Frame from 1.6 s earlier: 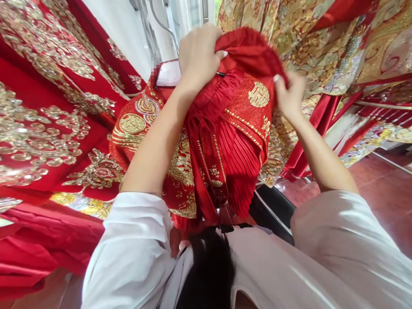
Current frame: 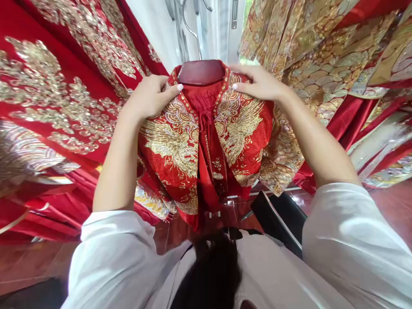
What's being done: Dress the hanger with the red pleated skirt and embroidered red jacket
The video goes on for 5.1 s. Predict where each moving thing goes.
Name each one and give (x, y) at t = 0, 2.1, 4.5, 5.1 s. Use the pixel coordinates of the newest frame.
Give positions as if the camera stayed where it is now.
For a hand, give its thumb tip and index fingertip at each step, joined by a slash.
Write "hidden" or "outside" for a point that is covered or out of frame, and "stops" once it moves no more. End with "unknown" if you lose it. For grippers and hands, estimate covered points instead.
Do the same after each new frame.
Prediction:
left hand: (179, 85)/(170, 97) (162, 113)/(156, 116) (210, 197)/(207, 196) (218, 194)/(213, 188)

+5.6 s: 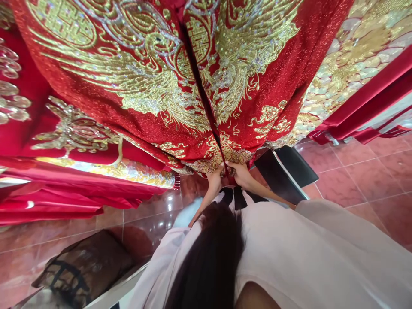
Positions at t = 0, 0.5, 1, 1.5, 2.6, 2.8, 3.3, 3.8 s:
red jacket with gold embroidery: (203, 94) (204, 92) (207, 88) (209, 90) (199, 89) (201, 83) (198, 83) (200, 78)
left hand: (225, 162)/(216, 156) (220, 161)/(213, 158) (221, 163)/(219, 166) (220, 159)/(221, 162) (167, 143)/(173, 143) outside unknown
right hand: (225, 163)/(229, 161) (223, 172)/(224, 175) (222, 164)/(224, 168) (219, 156)/(219, 158) outside outside outside outside

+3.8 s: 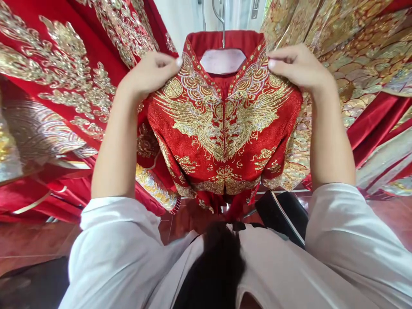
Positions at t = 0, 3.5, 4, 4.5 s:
red jacket with gold embroidery: (224, 129) hidden (284, 219) (266, 203)
red pleated skirt: (224, 204) (215, 136) (213, 132) (222, 139)
left hand: (187, 62)/(167, 79) (168, 147)/(164, 137) (226, 143)/(224, 133) (224, 129)/(218, 124)

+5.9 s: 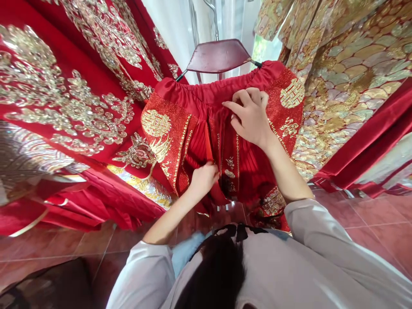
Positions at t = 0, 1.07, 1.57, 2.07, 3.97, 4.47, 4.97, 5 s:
red pleated skirt: (222, 142) (225, 142) (225, 146) (223, 140) (230, 172) (230, 191) (234, 184) (233, 184)
left hand: (217, 170)/(215, 169) (219, 144)/(216, 147) (214, 154)/(215, 153) (211, 154)/(208, 156) unknown
right hand: (230, 116)/(225, 112) (222, 149)/(221, 153) (219, 151)/(218, 149) (231, 180)/(231, 183) (298, 117)/(296, 115) (288, 117)/(279, 127) (323, 68)/(317, 94) (322, 69)/(319, 92)

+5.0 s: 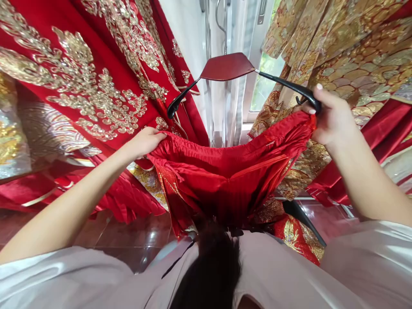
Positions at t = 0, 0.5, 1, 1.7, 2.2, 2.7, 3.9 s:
red pleated skirt: (229, 180) (220, 165) (221, 159) (230, 156) (229, 151) (221, 144) (227, 140)
dark red and black hanger: (227, 67) (225, 67) (226, 68) (221, 68) (218, 68) (223, 66) (223, 66)
left hand: (165, 136)/(163, 145) (153, 104)/(149, 106) (202, 97)/(204, 99) (273, 80)/(264, 86) (266, 76)/(272, 59) (189, 85)/(189, 94) (175, 77)/(170, 99)
right hand: (311, 84)/(310, 104) (299, 93)/(305, 99) (293, 98)/(293, 104) (294, 113)/(288, 107) (259, 107)/(258, 114) (241, 72)/(250, 75) (263, 69)/(281, 80)

